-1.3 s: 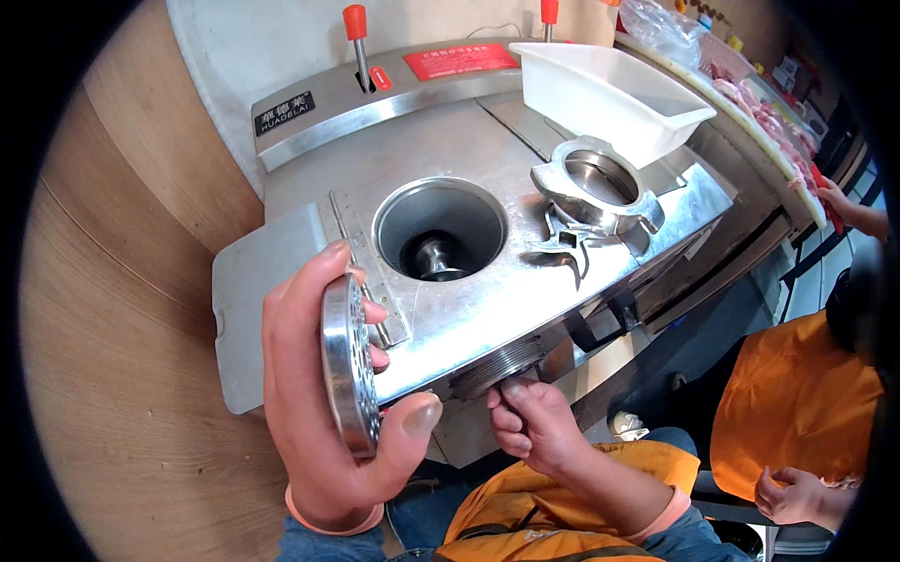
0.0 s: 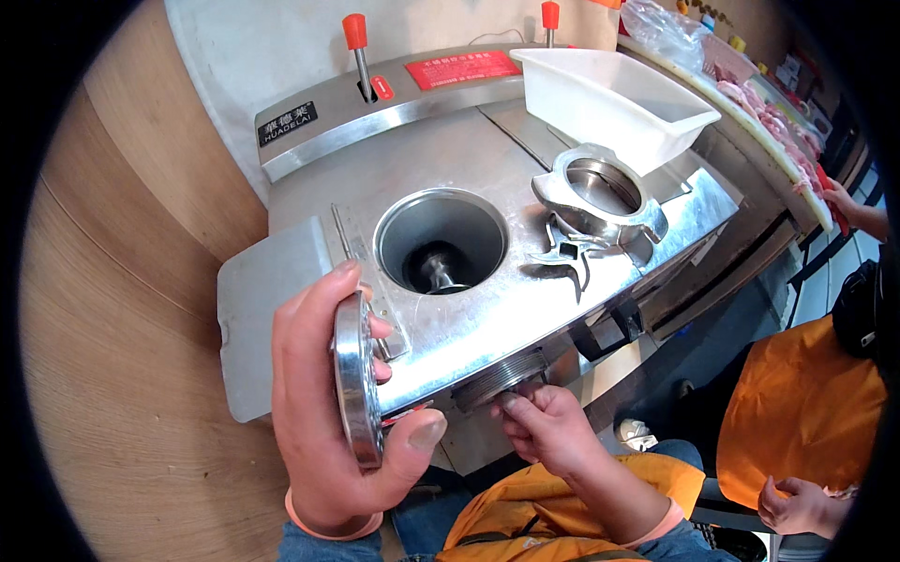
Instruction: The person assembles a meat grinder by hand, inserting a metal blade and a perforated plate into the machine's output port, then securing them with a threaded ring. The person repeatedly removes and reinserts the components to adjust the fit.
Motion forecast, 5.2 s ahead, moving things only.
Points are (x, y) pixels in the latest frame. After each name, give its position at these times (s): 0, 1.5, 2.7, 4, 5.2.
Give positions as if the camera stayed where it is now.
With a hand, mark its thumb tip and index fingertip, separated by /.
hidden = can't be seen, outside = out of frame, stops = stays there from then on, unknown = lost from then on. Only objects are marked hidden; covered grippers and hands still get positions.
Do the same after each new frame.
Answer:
round perforated steel plate: (359, 379) (366, 379) (368, 379) (361, 362) (358, 337)
cross-shaped metal blade: (565, 254) (565, 254) (565, 254) (565, 254) (554, 286)
metal grinder auger: (437, 271) (436, 270) (439, 269) (438, 266) (443, 297)
left hand: (435, 407)/(338, 274) (434, 405)/(355, 274) (433, 407)/(358, 274) (394, 377)/(364, 270) (421, 342)/(362, 260)
right hand: (505, 398)/(495, 414) (505, 399)/(491, 416) (497, 402)/(495, 419) (509, 369)/(481, 398) (568, 276)/(561, 249)

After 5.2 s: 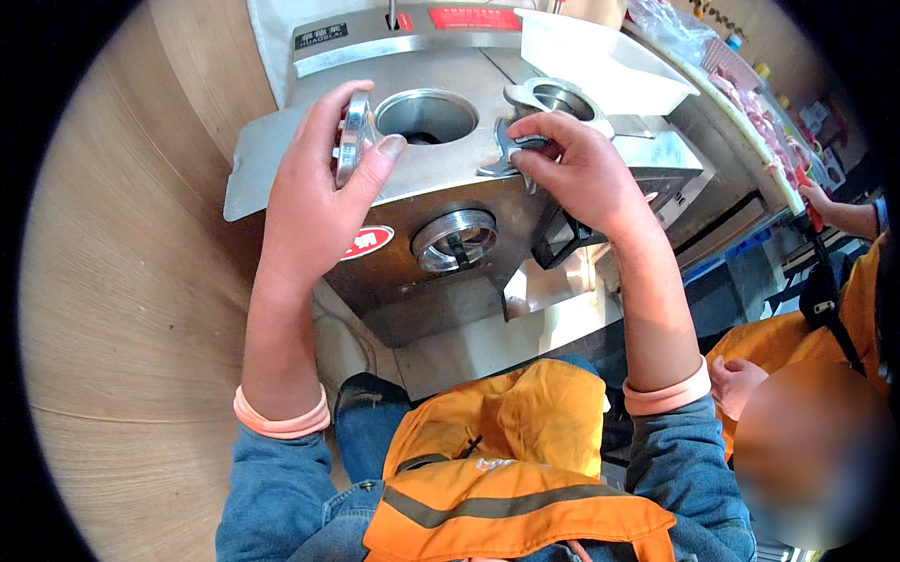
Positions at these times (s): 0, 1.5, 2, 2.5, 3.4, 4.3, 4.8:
round perforated steel plate: (353, 138) (348, 137) (354, 138) (352, 140) (433, 290) (458, 262) (459, 265)
cross-shaped metal blade: (508, 152) (456, 250) (455, 250) (456, 250) (469, 239) stops
left hand: (397, 141)/(370, 93) (393, 138)/(367, 93) (399, 143)/(370, 91) (376, 142)/(371, 86) (385, 249)/(455, 236) (432, 285)/(428, 259) (431, 285)/(420, 268)
right hand: (523, 155)/(521, 137) (452, 266)/(472, 250) (458, 262)/(458, 250) (454, 269)/(470, 251) (495, 284)/(498, 244) (483, 271)/(481, 265) (483, 274)/(483, 270)

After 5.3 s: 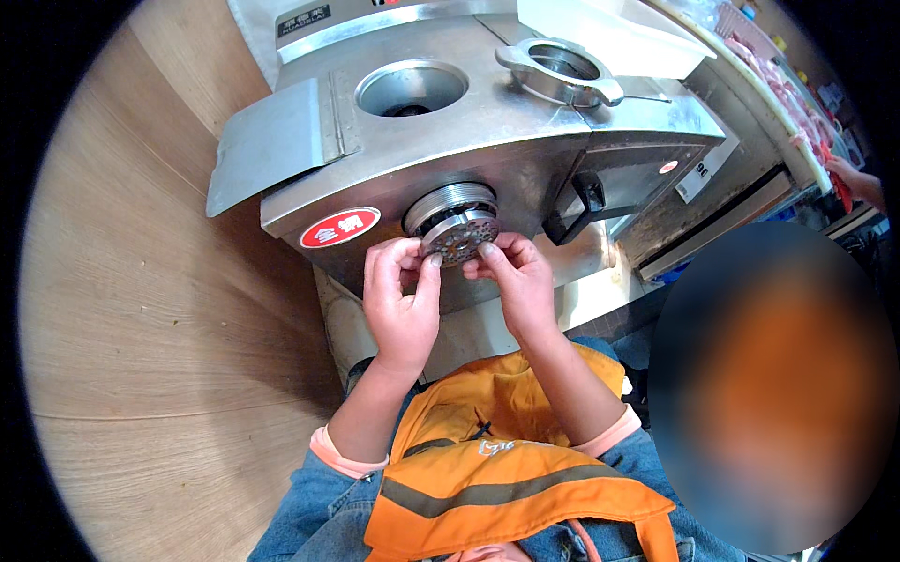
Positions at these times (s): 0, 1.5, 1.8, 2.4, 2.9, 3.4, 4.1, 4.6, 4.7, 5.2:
threaded steel ring with lugs: (560, 70) (559, 69) (551, 66) (562, 216) (465, 250) (455, 230) stops
left hand: (430, 262)/(418, 247) (438, 240)/(424, 231) (440, 240)/(431, 230) (444, 243)/(436, 232) (402, 266)/(397, 241) (430, 268)/(405, 241) (440, 265)/(409, 248) (422, 264)/(400, 242) (430, 266)/(406, 247) (446, 261)/(433, 243)
right hand: (485, 247)/(486, 247) (565, 67)/(589, 34) (534, 86)/(567, 73) (520, 261)/(568, 257) (458, 284)/(477, 271) (471, 252)/(471, 252) (511, 230)/(517, 212) (505, 237)/(506, 225) (508, 232)/(511, 222) (504, 227)/(513, 211)

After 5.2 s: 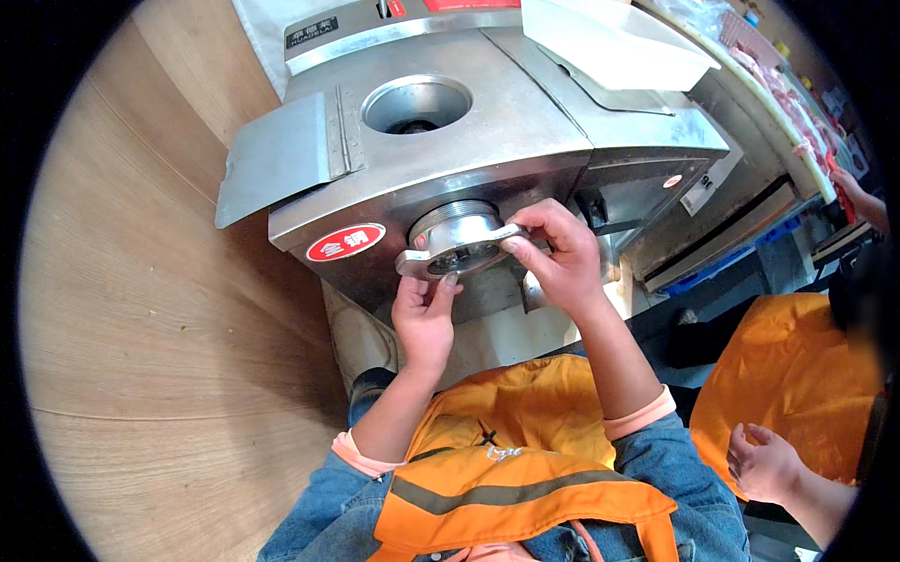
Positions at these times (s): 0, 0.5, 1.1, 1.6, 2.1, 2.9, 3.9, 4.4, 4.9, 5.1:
threaded steel ring with lugs: (460, 244) (461, 244) (461, 245) (461, 242) (456, 243) (459, 247) (473, 237) (461, 243) (463, 244) (480, 243)
left hand: (450, 274)/(437, 257) (456, 276)/(447, 266) (430, 278)/(416, 267) (452, 275)/(434, 263) (457, 274)/(438, 248) (467, 269)/(467, 255) (482, 253)/(486, 211) (430, 325)/(435, 315) (351, 191)/(347, 189) (352, 184)/(346, 187)
right hand: (507, 243)/(515, 227) (507, 234)/(512, 215) (509, 248)/(513, 236) (508, 239)/(515, 221) (491, 241)/(499, 220) (500, 259)/(506, 240) (492, 273)/(476, 275) (502, 287)/(503, 236) (511, 276)/(506, 228) (488, 339)/(483, 311)

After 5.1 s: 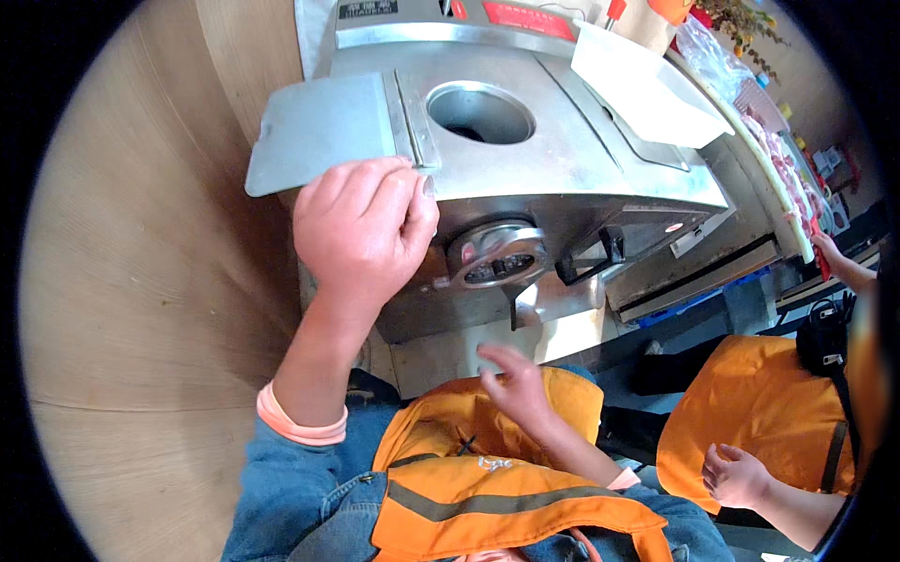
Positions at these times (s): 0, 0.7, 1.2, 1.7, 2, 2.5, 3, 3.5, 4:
left hand: (417, 178)/(412, 180) (417, 185)/(412, 186) (415, 187)/(412, 186) (411, 187)/(409, 184) (414, 187)/(414, 183) (412, 185)/(415, 180) (415, 193)/(414, 184) (443, 285)/(442, 270) (442, 276)/(435, 270)
right hand: (492, 353)/(492, 324) (528, 313)/(537, 270) (528, 323)/(541, 282) (514, 330)/(526, 290) (440, 380)/(450, 342) (465, 350)/(478, 315) (499, 335)/(510, 301) (493, 239)/(512, 228) (496, 225)/(509, 220)

